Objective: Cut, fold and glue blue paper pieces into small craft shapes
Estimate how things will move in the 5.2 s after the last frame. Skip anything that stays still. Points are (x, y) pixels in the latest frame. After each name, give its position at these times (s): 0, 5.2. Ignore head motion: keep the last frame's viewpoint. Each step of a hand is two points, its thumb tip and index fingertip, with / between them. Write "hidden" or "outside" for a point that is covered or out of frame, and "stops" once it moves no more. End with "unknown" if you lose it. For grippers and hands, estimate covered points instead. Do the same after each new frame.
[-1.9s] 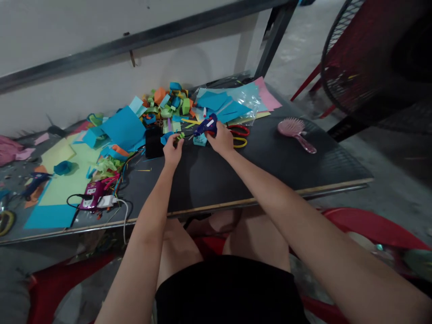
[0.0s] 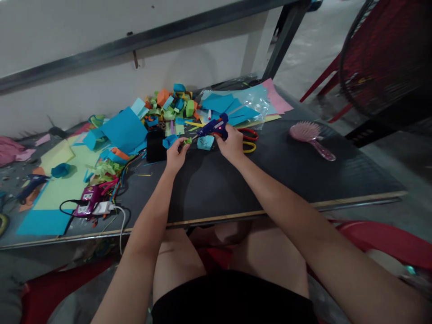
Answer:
dark blue hot glue gun: (215, 127) (242, 126)

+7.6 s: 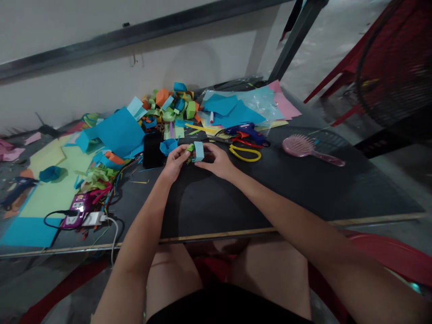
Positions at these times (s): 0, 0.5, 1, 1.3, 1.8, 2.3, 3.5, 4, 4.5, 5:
right hand: (195, 164)/(196, 147) (200, 156)/(199, 134) (200, 157)/(197, 139) (201, 157)/(196, 140) (200, 158)/(193, 150) (201, 159)/(193, 151) (202, 157)/(195, 148) (203, 157)/(194, 154) stops

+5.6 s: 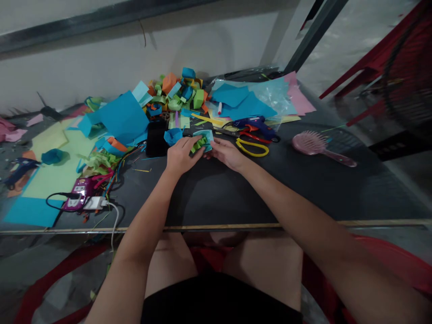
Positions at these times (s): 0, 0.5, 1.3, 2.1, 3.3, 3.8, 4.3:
light blue folded paper cup: (204, 140) (203, 142) (201, 144) (204, 140) (209, 141) (213, 141) (213, 145)
small green folded paper strip: (199, 144) (197, 146) (198, 148) (201, 142) (206, 142) (207, 143) (210, 146)
right hand: (209, 143)/(202, 145) (207, 146)/(200, 147) (206, 148)/(200, 151) (209, 140)/(205, 144) (207, 146)/(207, 145) (211, 145)/(211, 146) (206, 157)/(206, 151)

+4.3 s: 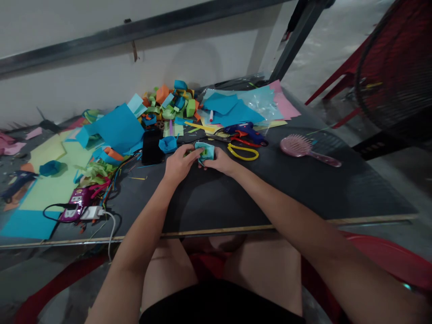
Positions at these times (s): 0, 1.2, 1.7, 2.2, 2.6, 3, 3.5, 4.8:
left hand: (196, 155)/(201, 149) (197, 155)/(198, 146) (204, 163)/(206, 156) (201, 159)/(203, 155) (200, 158)/(202, 156) (197, 158)/(198, 156) stops
right hand: (200, 163)/(199, 157) (204, 154)/(202, 147) (207, 148)/(203, 146) (211, 135)/(197, 141) (207, 137)/(199, 147) (202, 149)/(203, 136) (200, 162)/(199, 159) (202, 159)/(198, 159)

